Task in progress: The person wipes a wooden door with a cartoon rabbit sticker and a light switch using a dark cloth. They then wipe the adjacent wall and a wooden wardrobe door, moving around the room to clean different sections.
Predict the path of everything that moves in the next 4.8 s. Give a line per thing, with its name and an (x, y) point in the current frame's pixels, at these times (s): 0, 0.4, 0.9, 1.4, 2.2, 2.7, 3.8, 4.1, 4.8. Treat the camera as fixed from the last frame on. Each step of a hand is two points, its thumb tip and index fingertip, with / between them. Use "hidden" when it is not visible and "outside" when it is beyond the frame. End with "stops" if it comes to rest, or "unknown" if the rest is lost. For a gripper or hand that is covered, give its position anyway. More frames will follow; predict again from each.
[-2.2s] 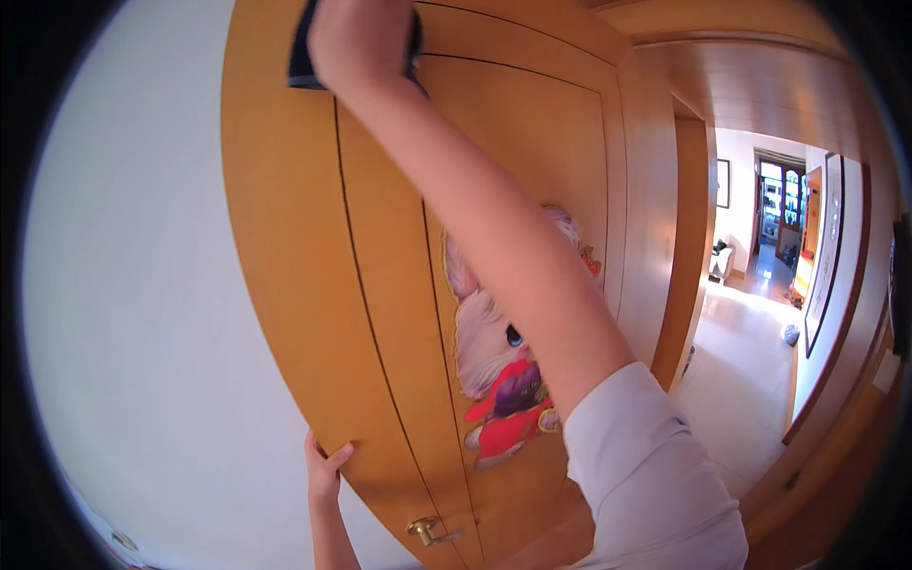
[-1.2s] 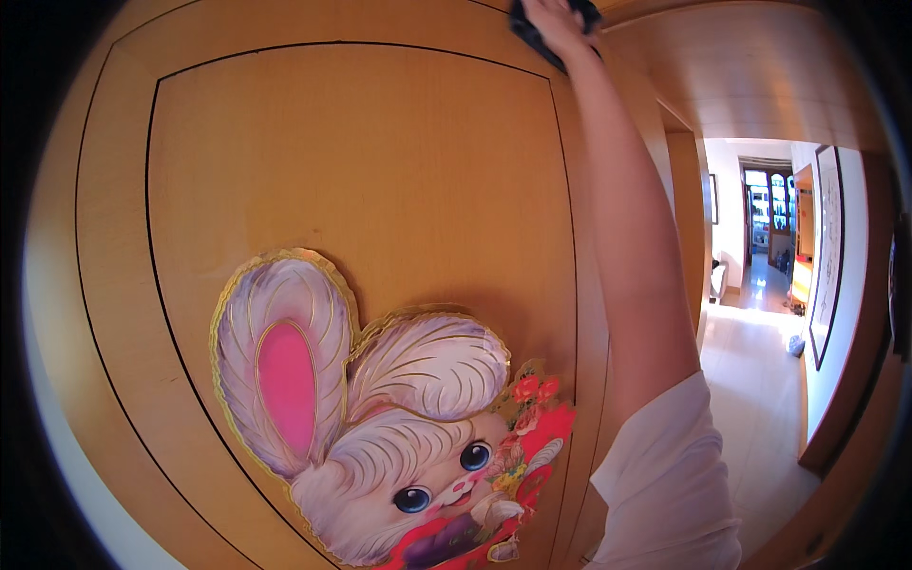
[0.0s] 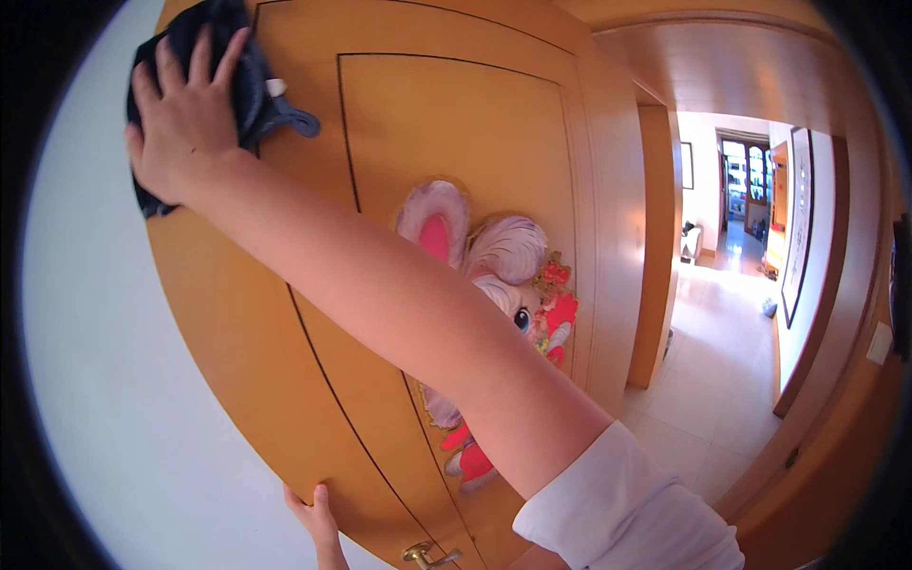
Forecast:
dark cleaning cloth: (214, 100) (335, 94) (589, 117) (574, 150) (596, 199) (588, 346) (599, 184) (601, 308) (537, 448)
left hand: (317, 484)/(295, 466) (288, 494)/(268, 479) (274, 504)/(256, 497) (249, 513)/(241, 501) (265, 504)/(257, 493) (235, 512)/(231, 503) (244, 506)/(244, 498) (229, 513)/(229, 504) (267, 492)/(257, 480)
right hand: (128, 126)/(145, 57) (276, 128)/(265, 66) (571, 98)/(581, 75) (552, 138)/(556, 101) (573, 193)/(584, 163) (570, 361)/(570, 340) (589, 154)/(598, 127) (592, 306)/(607, 281) (534, 444)/(552, 430)

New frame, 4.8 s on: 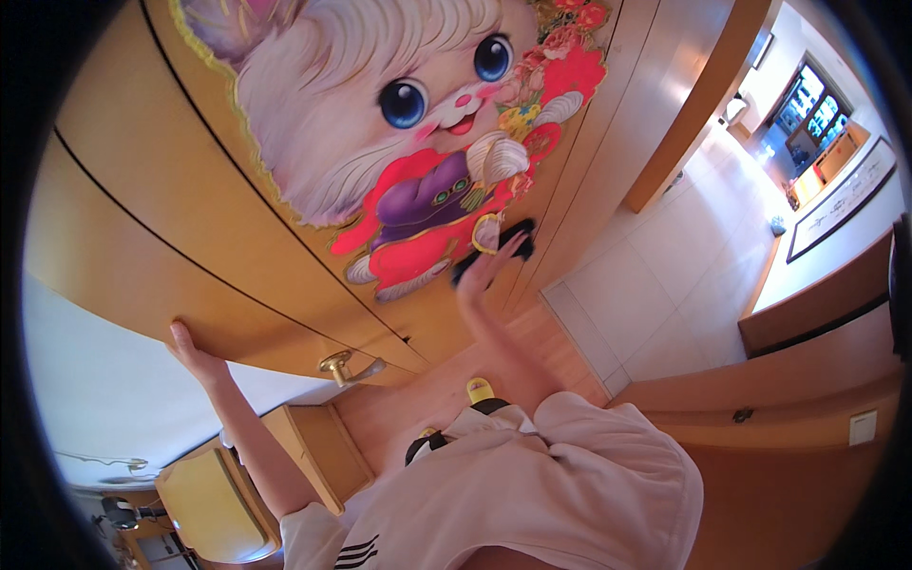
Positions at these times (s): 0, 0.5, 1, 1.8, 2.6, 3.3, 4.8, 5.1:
dark cleaning cloth: (496, 249) (410, 316) (569, 226) (578, 216) (499, 275) (289, 311) (49, 233) (258, 307)
left hand: (169, 323)/(168, 304) (165, 318)/(162, 298) (150, 340)/(151, 323) (139, 351)/(140, 331) (157, 334)/(161, 310) (201, 288)/(193, 274) (161, 321)/(208, 278) (162, 311)/(213, 265)
right hand: (492, 244)/(520, 231) (394, 325)/(407, 304) (581, 211)/(593, 210) (578, 206)/(594, 198) (509, 285)/(503, 266) (285, 331)/(262, 312) unknown

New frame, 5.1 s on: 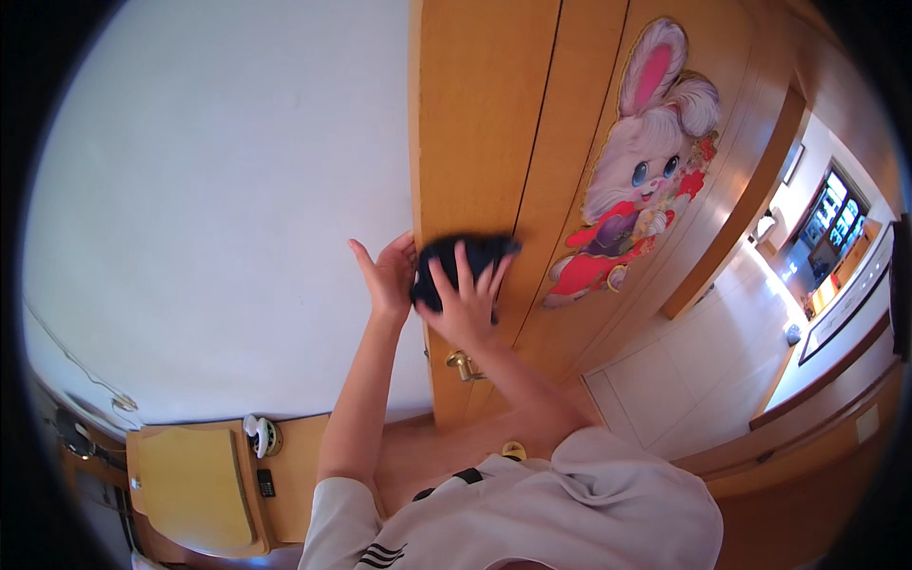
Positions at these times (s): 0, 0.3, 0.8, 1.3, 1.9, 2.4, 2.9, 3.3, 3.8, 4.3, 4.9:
dark cleaning cloth: (459, 271) (436, 343) (554, 406) (662, 292) (649, 185) (615, 187) (648, 152) (641, 142) (641, 72) (614, 174) (685, 119)
left hand: (348, 236)/(424, 224) (358, 268)/(376, 256) (521, 369)/(522, 349) (591, 376)/(595, 371) (475, 391)/(484, 390) (482, 384)/(488, 384) (481, 377)/(486, 378) (479, 369)/(485, 371) (466, 359)/(474, 359) (472, 366)/(478, 367) (479, 372)/(486, 372)
right hand: (422, 297)/(428, 262) (446, 354)/(439, 331) (568, 385)/(546, 385) (664, 285)/(676, 261) (628, 190)/(656, 160) (607, 200)/(636, 160) (626, 172)/(648, 127) (625, 159)/(648, 116) (614, 96)/(639, 46) (602, 197)/(621, 149) (665, 132)/(687, 94)

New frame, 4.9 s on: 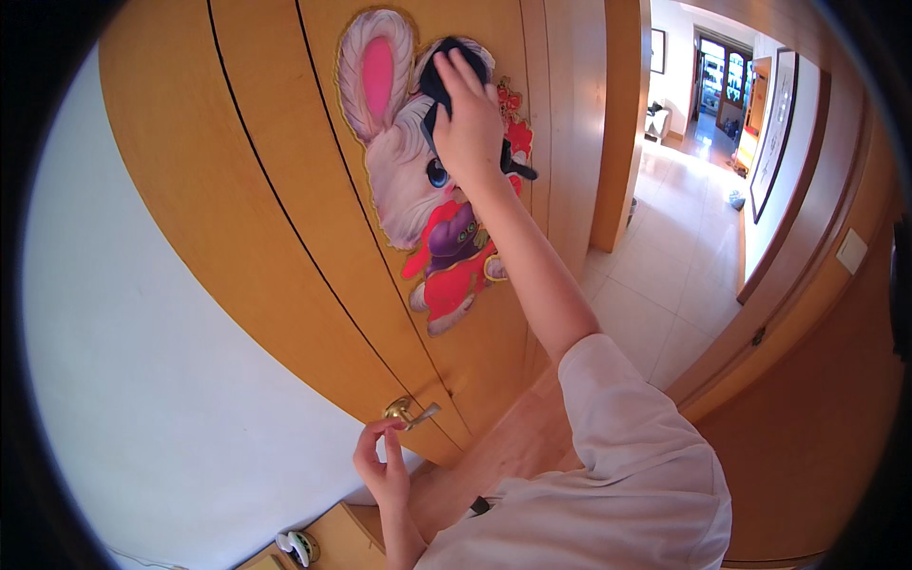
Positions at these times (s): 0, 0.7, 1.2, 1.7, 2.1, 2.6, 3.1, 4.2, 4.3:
dark cleaning cloth: (456, 88) (421, 259) (447, 312) (474, 368) (596, 391) (701, 366) (788, 340) hidden hidden
left hand: (387, 430)/(395, 426) (377, 432)/(387, 428) (392, 440)/(401, 435) (427, 439)/(435, 435) (545, 398)/(552, 389) (672, 324)/(677, 327) (756, 263)/(756, 265) (798, 202)/(795, 201) (802, 207)/(800, 207)
right hand: (446, 114)/(443, 63) (426, 282)/(418, 232) (452, 323)/(444, 281) (470, 347)/(467, 330) (594, 397)/(566, 383) (715, 356)/(711, 348) (801, 344)/(792, 325) unknown

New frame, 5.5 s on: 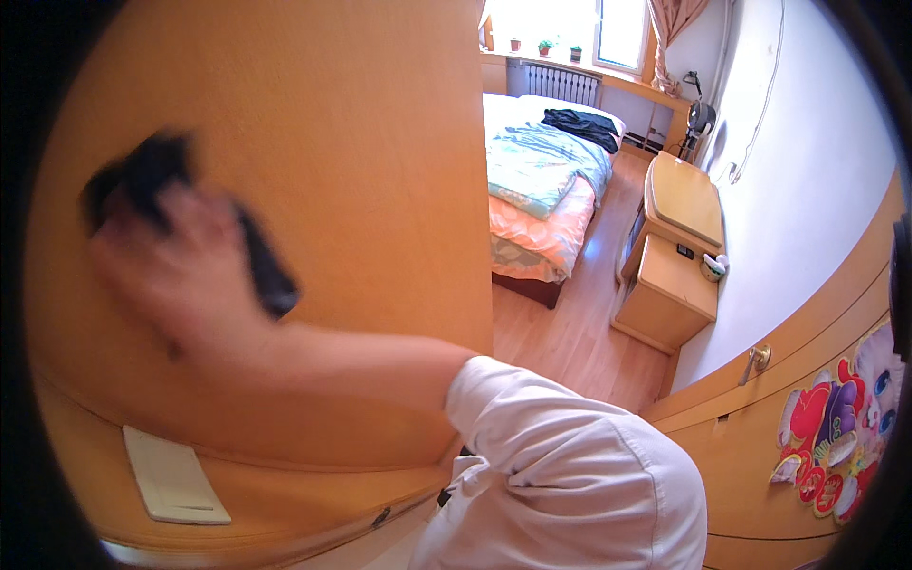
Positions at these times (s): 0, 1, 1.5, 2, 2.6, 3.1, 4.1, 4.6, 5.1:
dark cleaning cloth: (178, 214) (166, 64) outside hidden outside hidden hidden (400, 293) (427, 93)
left hand: (151, 527)/(156, 520) outside unknown

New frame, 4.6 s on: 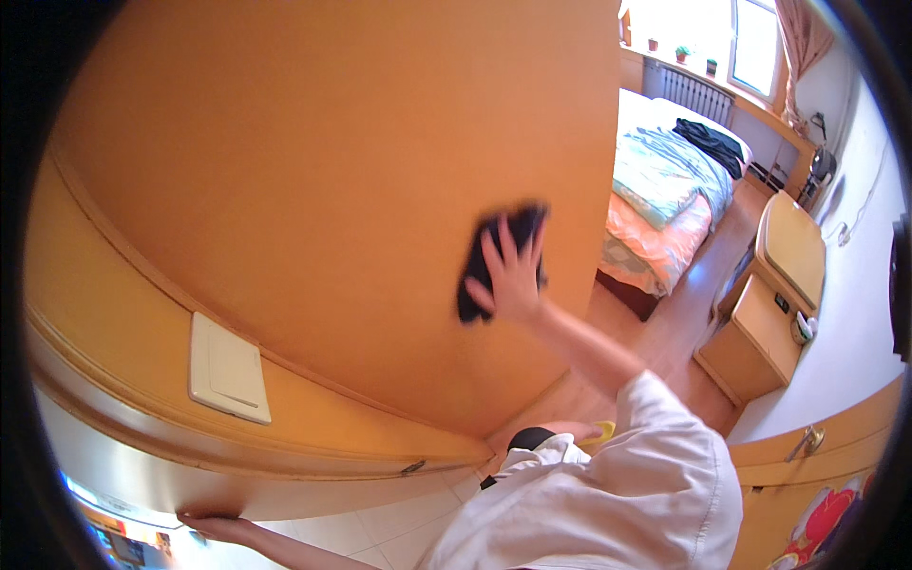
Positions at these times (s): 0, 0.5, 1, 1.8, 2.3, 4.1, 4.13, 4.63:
dark cleaning cloth: (502, 261) (558, 73) (595, 141) (365, 372) (598, 212) (487, 379) (504, 368) (570, 253)
left hand: (179, 516)/(179, 499) (173, 514)/(172, 499) (173, 506)/(175, 491) (176, 522)/(178, 510) (176, 523)/(173, 506) (197, 540)/(188, 524) (205, 548)/(192, 531) (449, 299)/(410, 264)
right hand: (467, 281)/(478, 235) (516, 62)/(559, 4) (570, 144)/(604, 102) (368, 398)/(336, 390) (596, 197)/(621, 182) (494, 357)/(485, 362) (511, 344)/(504, 349) (564, 256)/(582, 231)

